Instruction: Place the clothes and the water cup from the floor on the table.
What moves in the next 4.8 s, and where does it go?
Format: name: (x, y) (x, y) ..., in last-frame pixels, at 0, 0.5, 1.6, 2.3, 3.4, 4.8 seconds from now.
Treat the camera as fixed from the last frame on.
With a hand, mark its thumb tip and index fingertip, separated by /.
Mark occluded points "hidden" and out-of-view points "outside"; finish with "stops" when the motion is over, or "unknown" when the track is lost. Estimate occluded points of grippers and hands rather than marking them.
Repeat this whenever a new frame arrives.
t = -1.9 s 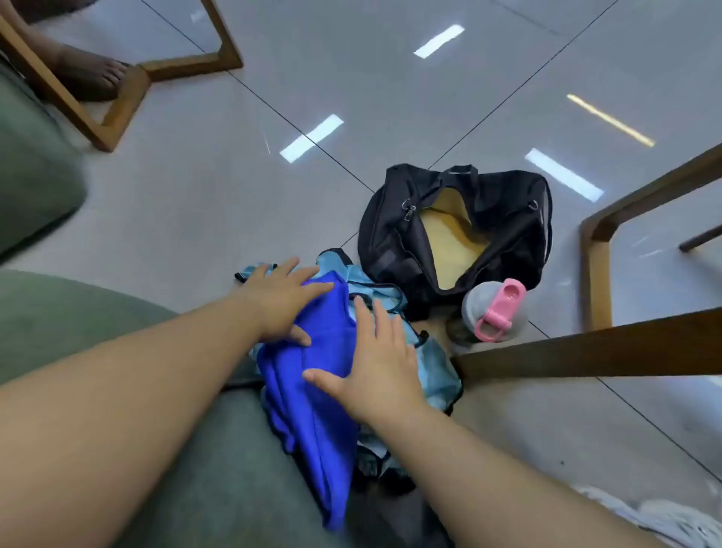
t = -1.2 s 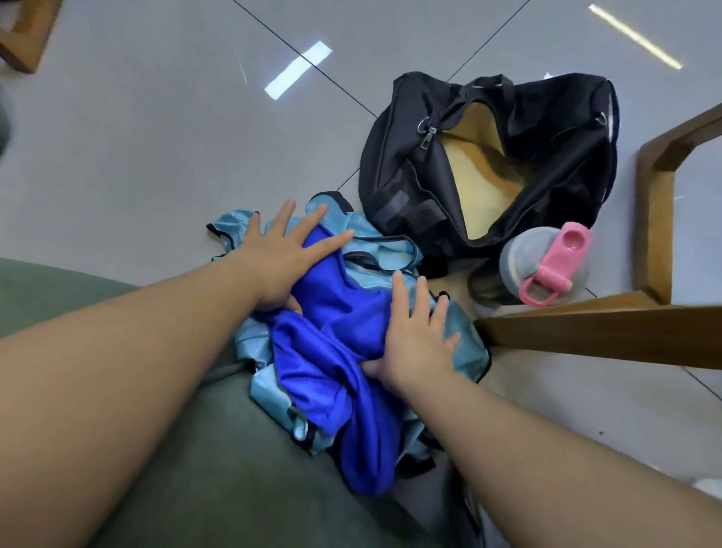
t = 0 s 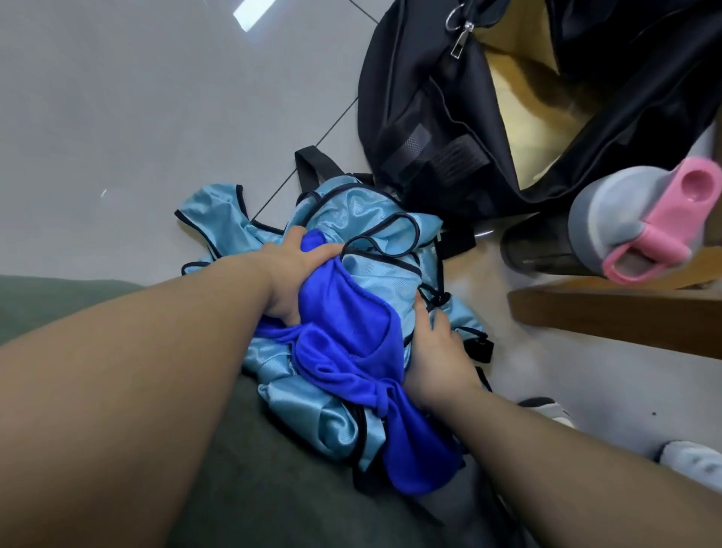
bundle of light blue vests with blue towel: (350, 322) (354, 333) (406, 336) hidden hidden hidden
left hand: (296, 324)/(337, 241) (325, 316)/(348, 283) (232, 330)/(332, 155) unknown
right hand: (398, 366)/(417, 285) (401, 365)/(407, 320) (577, 353)/(604, 217) unknown

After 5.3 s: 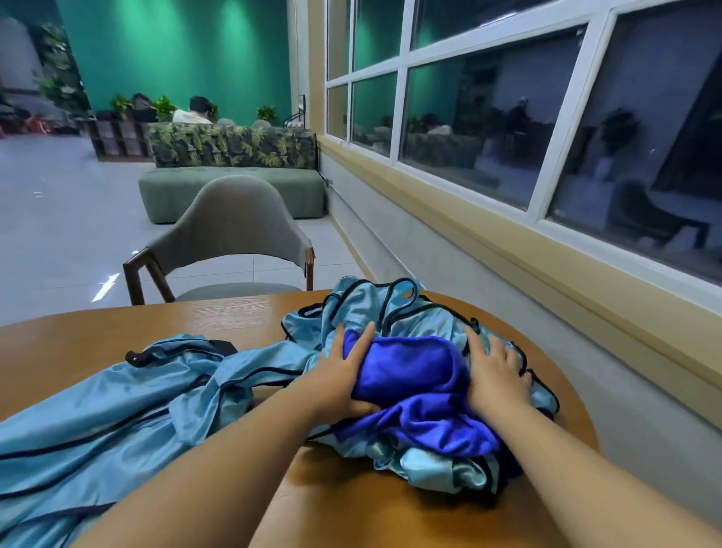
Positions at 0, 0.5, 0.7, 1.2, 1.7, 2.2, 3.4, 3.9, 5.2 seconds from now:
bundle of light blue vests with blue towel: (400, 384) (376, 386) (348, 377) stops
left hand: (377, 410)/(374, 323) (242, 392)/(211, 341) (200, 412)/(141, 378) (246, 445)/(246, 403) outside/(30, 447) outside outside outside outside
right hand: (473, 381)/(470, 326) (374, 350)/(362, 314) (341, 370)/(331, 333) (255, 383)/(241, 345) (2, 463)/outside outside outside outside outside

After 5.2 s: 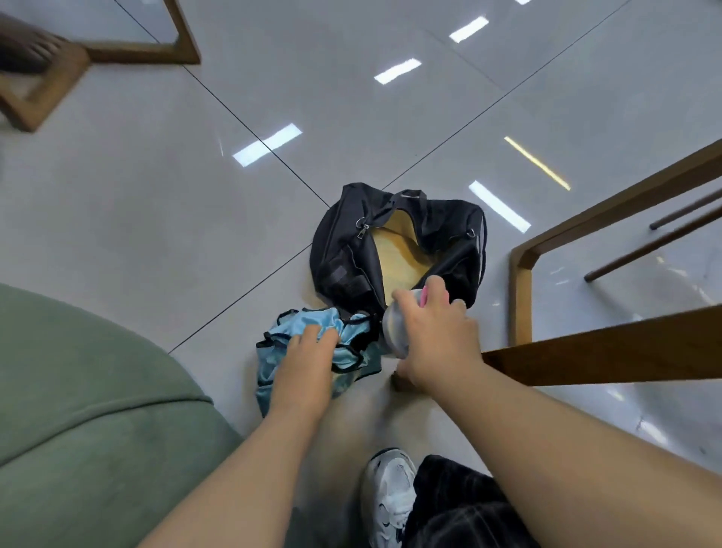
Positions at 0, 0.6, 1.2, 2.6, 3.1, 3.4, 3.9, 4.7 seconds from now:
light blue vest with black trim: (316, 345) (337, 340) hidden hidden outside outside hidden hidden
water cup with gray and pink lid: (402, 323) (456, 315) hidden outside outside outside outside outside
left hand: (312, 365)/(335, 337) (334, 350)/(354, 300) unknown
right hand: (401, 356)/(398, 292) (448, 421)/(478, 238) unknown

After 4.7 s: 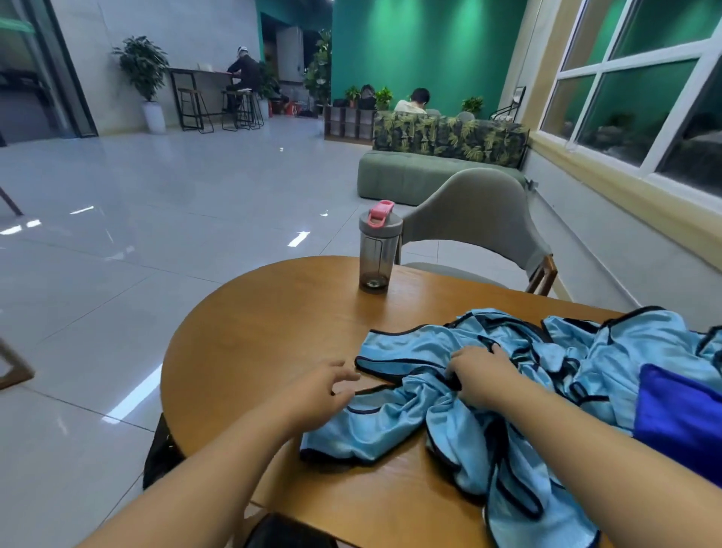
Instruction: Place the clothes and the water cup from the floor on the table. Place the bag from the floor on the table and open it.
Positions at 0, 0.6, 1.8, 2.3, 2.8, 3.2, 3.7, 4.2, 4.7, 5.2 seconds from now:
light blue vest with black trim: (440, 401) (431, 363) stops
black duffel bag with yellow lining: (161, 454) (161, 454) (161, 454) (146, 423) (135, 400) (64, 367) outside outside (109, 284) (228, 309)
left hand: (355, 387)/(362, 371) (189, 404)/(205, 384) (189, 460)/(188, 447) unknown
right hand: (458, 387)/(449, 377) (238, 390)/(229, 362) (131, 366)/(126, 355) unknown

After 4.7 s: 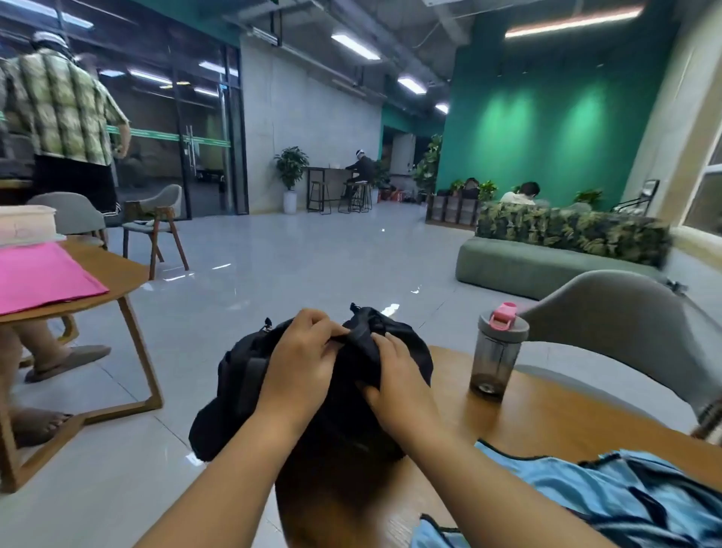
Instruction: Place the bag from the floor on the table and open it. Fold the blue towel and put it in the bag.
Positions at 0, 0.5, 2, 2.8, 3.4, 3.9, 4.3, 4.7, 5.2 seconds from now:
light blue vest with black trim: (564, 497) (564, 497) (564, 497) (564, 497) (564, 497) (564, 497) (564, 497) (564, 497) outside
black duffel bag with yellow lining: (322, 390) (368, 431) (404, 423) stops
left hand: (330, 341)/(344, 335) (412, 388)/(439, 387) (347, 365)/(349, 359) (428, 383)/(432, 374) (379, 406)/(369, 390) (379, 398)/(359, 341) (409, 374)/(410, 333) (490, 470)/(499, 462) outside
right hand: (365, 380)/(372, 330) (437, 424)/(419, 354) (526, 411)/(504, 399) (506, 376)/(491, 371) (501, 391)/(483, 351) (478, 400)/(487, 339) (484, 370)/(489, 342) (552, 477)/(545, 445) outside/(638, 536)

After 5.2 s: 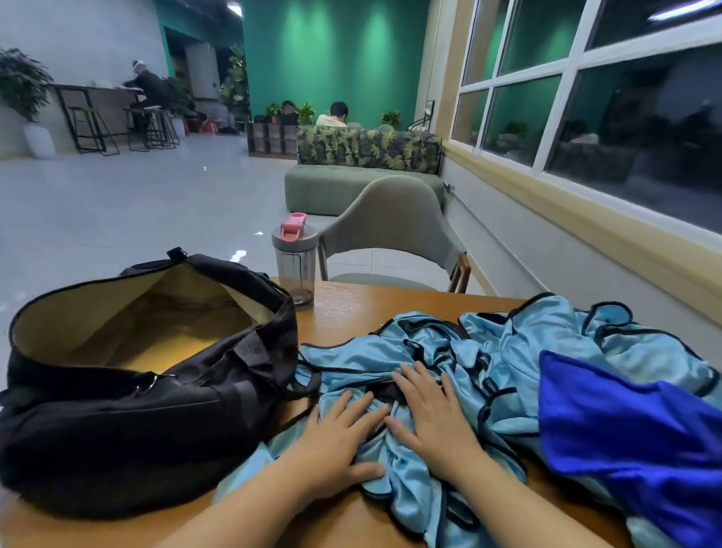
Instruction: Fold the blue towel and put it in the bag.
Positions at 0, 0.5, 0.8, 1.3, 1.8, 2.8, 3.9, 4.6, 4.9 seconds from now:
light blue vest with black trim: (389, 424) (408, 405) (422, 405) (403, 405) (403, 420) (386, 430) (373, 381) (375, 353) (381, 340)
left hand: (385, 468)/(389, 402) (383, 432)/(392, 390) (374, 424)/(383, 397) (361, 402)/(360, 362) (358, 420)/(372, 416) (352, 379)/(362, 357) (396, 280)/(399, 274) (407, 260)/(403, 257) (406, 212)/(415, 200)
right hand: (382, 412)/(391, 378) (453, 411)/(472, 356) (478, 414)/(488, 362) (470, 397)/(435, 372) (446, 380)/(429, 377) (407, 402)/(415, 374) (402, 214)/(410, 208) (433, 221)/(409, 228) (420, 215)/(401, 219)

